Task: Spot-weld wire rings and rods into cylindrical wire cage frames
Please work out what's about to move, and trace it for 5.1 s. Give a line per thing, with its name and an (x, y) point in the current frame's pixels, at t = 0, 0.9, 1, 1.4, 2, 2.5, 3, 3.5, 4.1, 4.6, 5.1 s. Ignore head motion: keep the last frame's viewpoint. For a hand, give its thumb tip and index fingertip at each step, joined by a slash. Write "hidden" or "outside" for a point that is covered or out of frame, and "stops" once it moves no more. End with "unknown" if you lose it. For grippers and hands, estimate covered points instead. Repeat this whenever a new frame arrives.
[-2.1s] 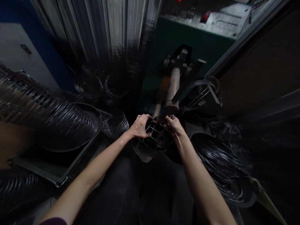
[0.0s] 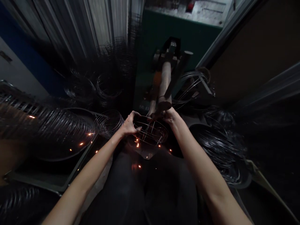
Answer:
round wire cage with arched handles: (150, 131) (160, 160) (166, 169) outside outside outside outside outside (148, 188) (149, 181) (146, 175)
left hand: (141, 127)/(140, 116) (153, 147)/(149, 155) (153, 146)/(149, 157) (156, 157)/(151, 164) (156, 166)/(153, 165) (159, 164)/(154, 171) (156, 169)/(151, 168) (151, 157)/(150, 155) (144, 124)/(147, 122) (146, 121)/(147, 120) (144, 120)/(145, 120)
right hand: (156, 103)/(163, 107) (190, 149)/(187, 132) (192, 151)/(186, 135) (183, 179)/(184, 188) (176, 187)/(177, 193) (174, 177)/(171, 173) (175, 181)/(170, 172) (170, 165)/(160, 153) (164, 130)/(159, 122) (164, 126)/(160, 120) (162, 124)/(161, 123)

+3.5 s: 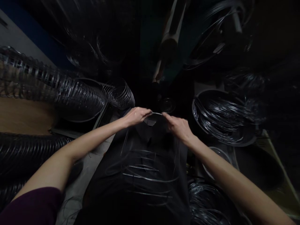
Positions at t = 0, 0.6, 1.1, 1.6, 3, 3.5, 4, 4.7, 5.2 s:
round wire cage with arched handles: (149, 164) (148, 137) (150, 132) (148, 128) (142, 118) (147, 111) (145, 104) (143, 95) (139, 90)
small metal piece: hidden hidden hidden hidden hidden hidden hidden (179, 109) (159, 86)
left hand: (152, 114)/(151, 114) (146, 83)/(150, 83) (148, 80)/(150, 80) (147, 80)/(147, 80) (121, 112)/(123, 116) (131, 102)/(128, 105) (127, 95)/(131, 98) (125, 87)/(130, 91) (120, 85)/(126, 90)
right hand: (170, 121)/(162, 113) (167, 89)/(163, 82) (168, 85)/(164, 80) (166, 82)/(165, 83) (209, 144)/(208, 141) unknown

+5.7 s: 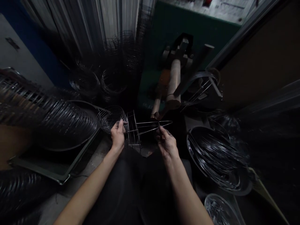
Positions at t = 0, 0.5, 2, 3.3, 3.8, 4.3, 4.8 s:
round wire cage with arched handles: (139, 129) (139, 128) (144, 141) (145, 153) (143, 138) (139, 131) (140, 131)
small metal piece: hidden hidden hidden hidden (192, 167) (163, 128) (159, 125)
left hand: (122, 119)/(126, 124) (122, 116)/(126, 122) (134, 159)/(134, 154) (127, 143)/(131, 151) (127, 131)/(129, 138) (121, 127)/(124, 133) (121, 124)/(125, 130)
right hand: (159, 125)/(162, 128) (159, 123)/(162, 126) (152, 137)/(149, 140) (213, 214)/(215, 216) (192, 166)/(189, 161) (165, 127)/(164, 131) (160, 126)/(162, 128)

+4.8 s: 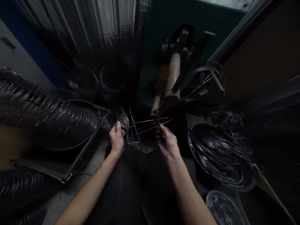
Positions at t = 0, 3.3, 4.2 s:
left hand: (119, 122)/(124, 128) outside unknown
right hand: (159, 123)/(161, 126) (157, 173)/(157, 168) (236, 214)/(236, 210)

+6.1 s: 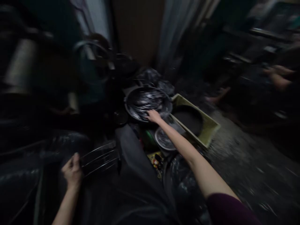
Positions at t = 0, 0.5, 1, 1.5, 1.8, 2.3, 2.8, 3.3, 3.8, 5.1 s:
round wire cage frame: (99, 159) (101, 155) (98, 157) (97, 157) (87, 167) (87, 167) (87, 167) (74, 149) (55, 136) (58, 130)
curved wire rod: hidden hidden hidden hidden (126, 121) (79, 130) (90, 139) (80, 122) (73, 122) (75, 122)
left hand: (76, 157)/(78, 165) (72, 152)/(77, 160) (74, 154)/(79, 161) (72, 156)/(78, 154) (95, 150)/(96, 131) (60, 129)/(70, 131) (80, 157)/(80, 142) (75, 154)/(70, 141) (64, 140)/(56, 130) (59, 131)/(52, 121)
right hand: (144, 118)/(144, 114) (146, 117)/(148, 117) (144, 109)/(144, 108) (147, 109)/(145, 109) (131, 125)/(129, 122) (86, 155)/(85, 155) (70, 153)/(82, 144) (61, 129)/(71, 125) (46, 116)/(60, 112) (52, 106)/(59, 105)

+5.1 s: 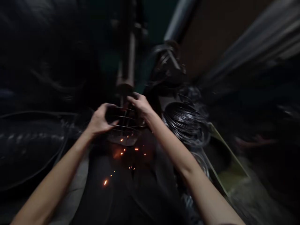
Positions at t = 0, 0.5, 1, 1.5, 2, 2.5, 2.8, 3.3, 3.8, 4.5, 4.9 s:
round wire cage frame: (123, 120) (128, 125) (128, 125) (128, 125) (128, 125) (128, 125) (128, 125) (128, 126) (128, 125) (125, 123) (124, 121)
curved wire rod: hidden hidden hidden hidden hidden (219, 148) (174, 129) (155, 110) (133, 111) (130, 111) (129, 112)
left hand: (120, 120)/(118, 108) (103, 147)/(89, 135) (124, 159)/(124, 151) (164, 171)/(168, 166) (162, 169)/(167, 165) (198, 166)/(198, 153) (183, 137)/(189, 144) (121, 130)/(114, 105) (115, 126)/(114, 114) (113, 121)/(112, 110) (113, 120)/(111, 109)
right hand: (125, 95)/(127, 95) (188, 134)/(186, 132) unknown

